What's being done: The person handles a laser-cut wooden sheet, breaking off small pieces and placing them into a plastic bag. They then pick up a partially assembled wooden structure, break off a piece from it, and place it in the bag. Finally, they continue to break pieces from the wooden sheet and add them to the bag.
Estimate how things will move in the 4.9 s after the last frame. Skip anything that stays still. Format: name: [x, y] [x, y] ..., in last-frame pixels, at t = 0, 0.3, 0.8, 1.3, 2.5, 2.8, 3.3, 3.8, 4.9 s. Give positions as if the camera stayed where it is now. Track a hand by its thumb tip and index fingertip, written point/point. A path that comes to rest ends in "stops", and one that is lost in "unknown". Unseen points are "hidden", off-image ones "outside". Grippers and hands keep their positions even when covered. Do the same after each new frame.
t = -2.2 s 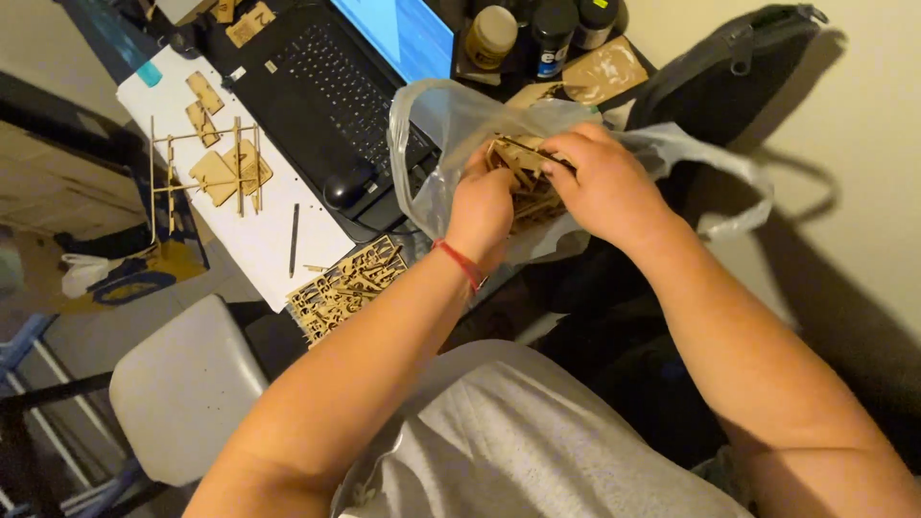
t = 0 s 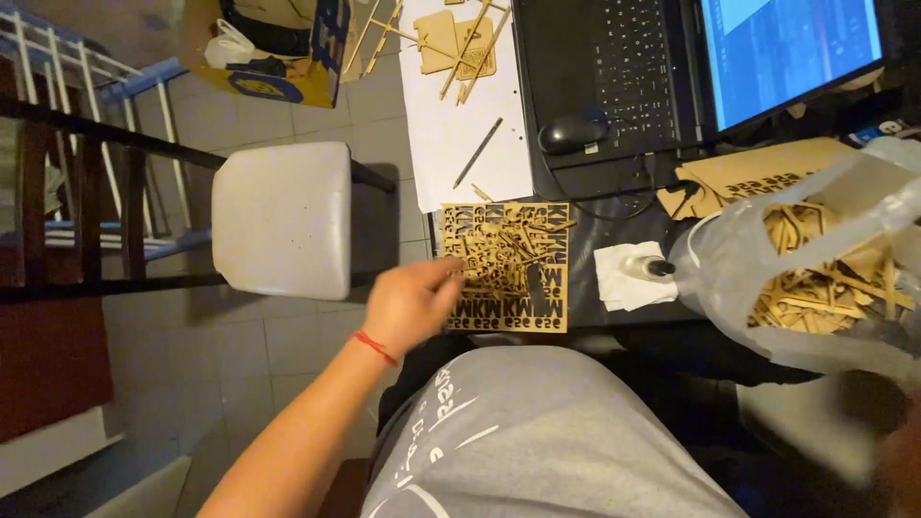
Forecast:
thin wooden grid frame: [424, 40] [424, 40] [424, 40] outside [344, 36] [462, 91] [899, 392] [905, 450] [803, 442]
small wooden sliver: [482, 193] [482, 193] [478, 182] [479, 173] [763, 263] outside hidden hidden hidden
left hand: [458, 284]/[466, 265] [389, 176]/[394, 168] [365, 54]/[353, 51] [357, 30]/[369, 32] [252, 106]/[256, 109] [329, 170]/[336, 175] [641, 377]/[656, 392] [781, 449]/[670, 464] [748, 420]/[656, 461]
right hand: [854, 349]/[863, 324] [489, 236]/[489, 224] [481, 185]/[488, 190] [475, 179]/[487, 181] [605, 255]/[593, 247] outside outside outside [913, 499]/[824, 499]

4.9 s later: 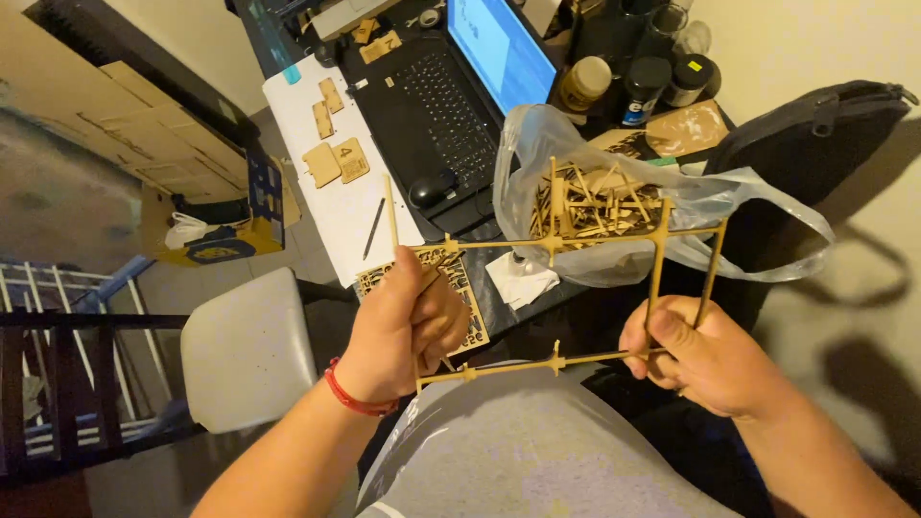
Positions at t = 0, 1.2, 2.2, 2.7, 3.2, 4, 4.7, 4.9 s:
thin wooden grid frame: [558, 299] outside [537, 317] [387, 325] [219, 343] [225, 457] [260, 464] [378, 434]
left hand: [403, 252]/[411, 322] [635, 219]/[625, 205] [529, 193]/[522, 190] [196, 359]/[229, 296] [139, 427]/[187, 425] [154, 448]/[180, 458] [244, 467]/[213, 490] [321, 388]/[281, 413]
right hand: [654, 313]/[631, 351] outside unknown

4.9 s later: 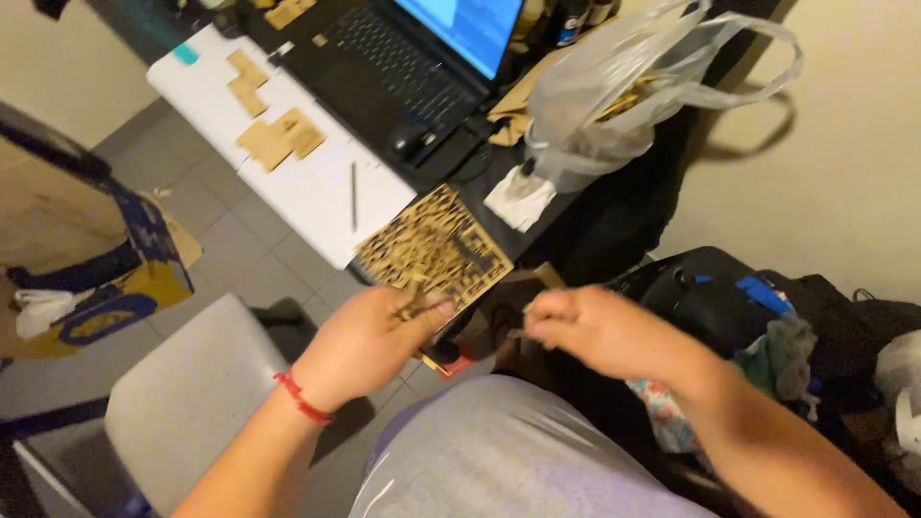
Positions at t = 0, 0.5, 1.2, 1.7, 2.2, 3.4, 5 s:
translucent plastic bag: [612, 101] [612, 101] [612, 101] [582, 116] [568, 116] [572, 119] [605, 119]
thin wooden grid frame: [521, 328] [642, 150] [698, 83] [637, 69] [620, 73] hidden hidden
left hand: [454, 299]/[415, 347] [692, 94]/[681, 125] [746, 44]/[725, 66] [607, 103]/[602, 73] [593, 88]/[598, 46] [612, 77]/[620, 31] [432, 87]/[411, 75]
right hand: [534, 326]/[529, 331] [641, 209]/[620, 211] [740, 67]/[737, 64] [651, 34]/[645, 28] [640, 64]/[617, 52] [642, 73]/[628, 66] [725, 175]/[725, 193]

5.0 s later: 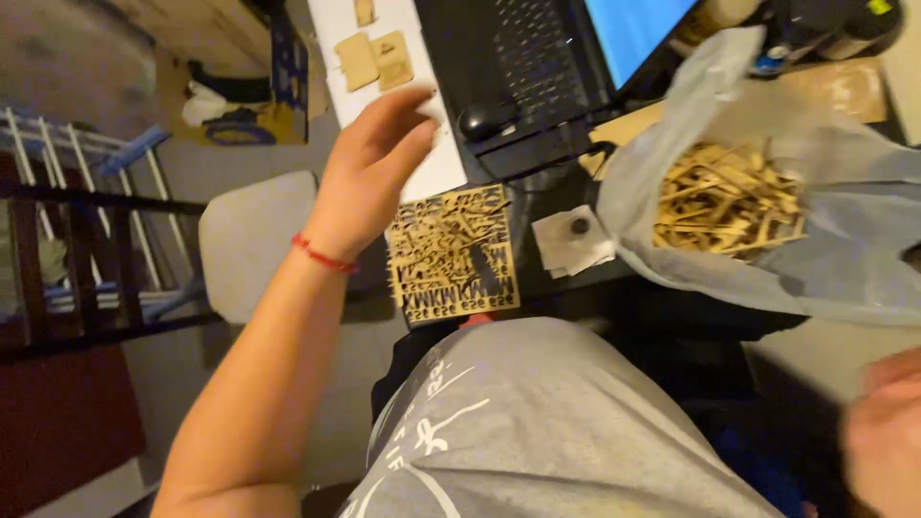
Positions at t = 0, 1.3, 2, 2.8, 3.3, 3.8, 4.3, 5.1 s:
translucent plastic bag: [741, 201] [741, 201] [741, 201] [741, 201] [741, 201] [741, 201] [741, 201] [689, 189]
bunch of lacy wooden cutout scraps: [453, 242] [414, 228] [423, 239] [410, 231] [477, 212] [461, 235] [489, 291] [899, 263]
left hand: [435, 134]/[437, 97] [422, 249]/[399, 226] [413, 238]/[411, 224] [405, 225]/[381, 195] [452, 231]/[468, 199] [405, 230]/[426, 205] [353, 216]/[358, 196] [664, 168]/[724, 11]
right hand: [852, 361]/[834, 379] [444, 275]/[434, 213] [448, 284]/[423, 225] [430, 266]/[431, 210] [497, 224]/[480, 207] [499, 244]/[463, 215] [556, 335]/[516, 259] outside/[896, 212]

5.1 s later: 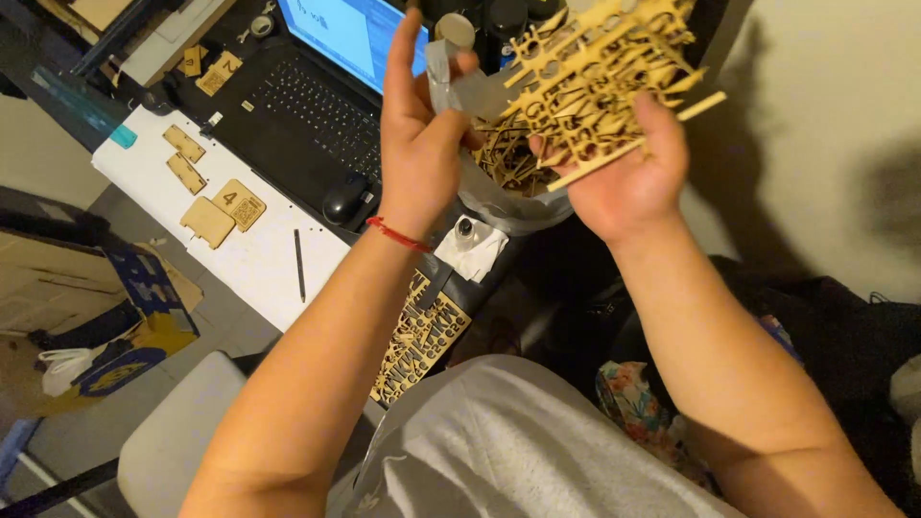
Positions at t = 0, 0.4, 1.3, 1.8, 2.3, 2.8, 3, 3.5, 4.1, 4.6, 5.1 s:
translucent plastic bag: [515, 158] [543, 148] [559, 143] [545, 151] [544, 157] [541, 165] [539, 169] [532, 175] [523, 169] [535, 152] [539, 149]
bunch of lacy wooden cutout scraps: [604, 83] [566, 105] [507, 139] [519, 131] [520, 124] [537, 127] [550, 109] [534, 133] [516, 146] [533, 116] [528, 125]
left hand: [457, 120]/[416, 13] [464, 127]/outside [478, 137]/[470, 11] [452, 126]/[441, 25] [448, 131]/[452, 50] [503, 139]/[492, 128] [529, 115]/[516, 121] [511, 120]/[503, 122] [470, 129]/[486, 80] [493, 54]/outside [499, 83]/[479, 14]
right hand: [634, 99]/[588, 65] [564, 139]/[578, 80] [522, 154]/[502, 110] [550, 182]/[555, 126] [543, 141]/[535, 142] [582, 107]/[574, 107] [568, 84]/[551, 79] [535, 95]/[528, 71] [525, 172]/[509, 133] [509, 173]/[494, 146] [533, 194]/[516, 177]

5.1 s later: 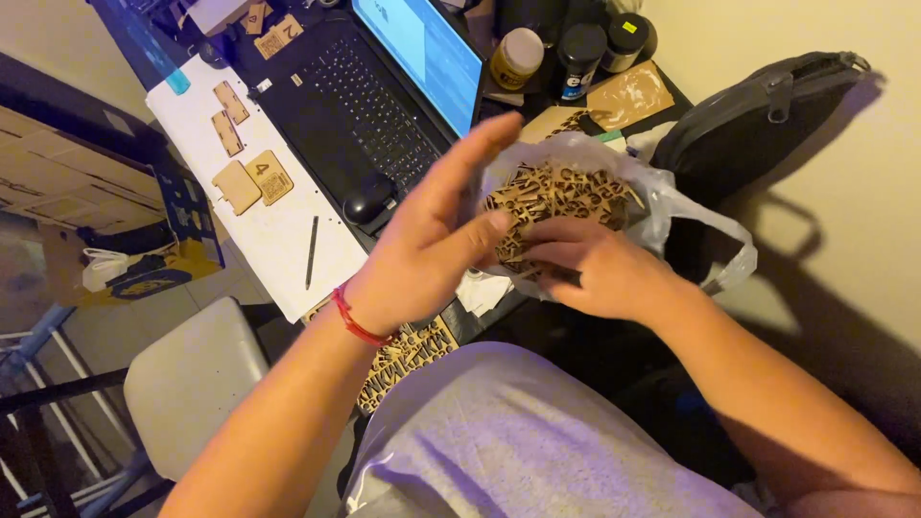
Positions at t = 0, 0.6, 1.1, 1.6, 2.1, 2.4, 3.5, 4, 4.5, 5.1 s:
translucent plastic bag: [573, 213] [555, 213] [581, 217] [585, 220] [574, 223] [599, 226] stops
bunch of lacy wooden cutout scraps: [558, 204] [533, 212] [555, 213] [562, 224] [556, 225] [578, 215] stops
small pile of wooden bits: hidden hidden hidden hidden hidden [352, 330] [339, 328] [338, 335] [318, 352] [318, 357]
left hand: [507, 216]/[509, 125] [488, 210]/[479, 116] [488, 211]/[495, 131] [507, 226]/[518, 154] [441, 237]/[445, 162] [296, 344]/[287, 315] [395, 358]/[364, 322] [375, 370]/[348, 342] [373, 368]/[355, 353] [372, 365]/[356, 353]
right hand: [542, 281]/[529, 260] [556, 217]/[551, 179] [760, 248]/[784, 187] [819, 193]/[793, 107] [799, 239]/[813, 164] [658, 346]/[652, 336] [412, 306]/[401, 301] [412, 311]/[412, 309] [385, 339]/[381, 339] [381, 355]/[355, 327]

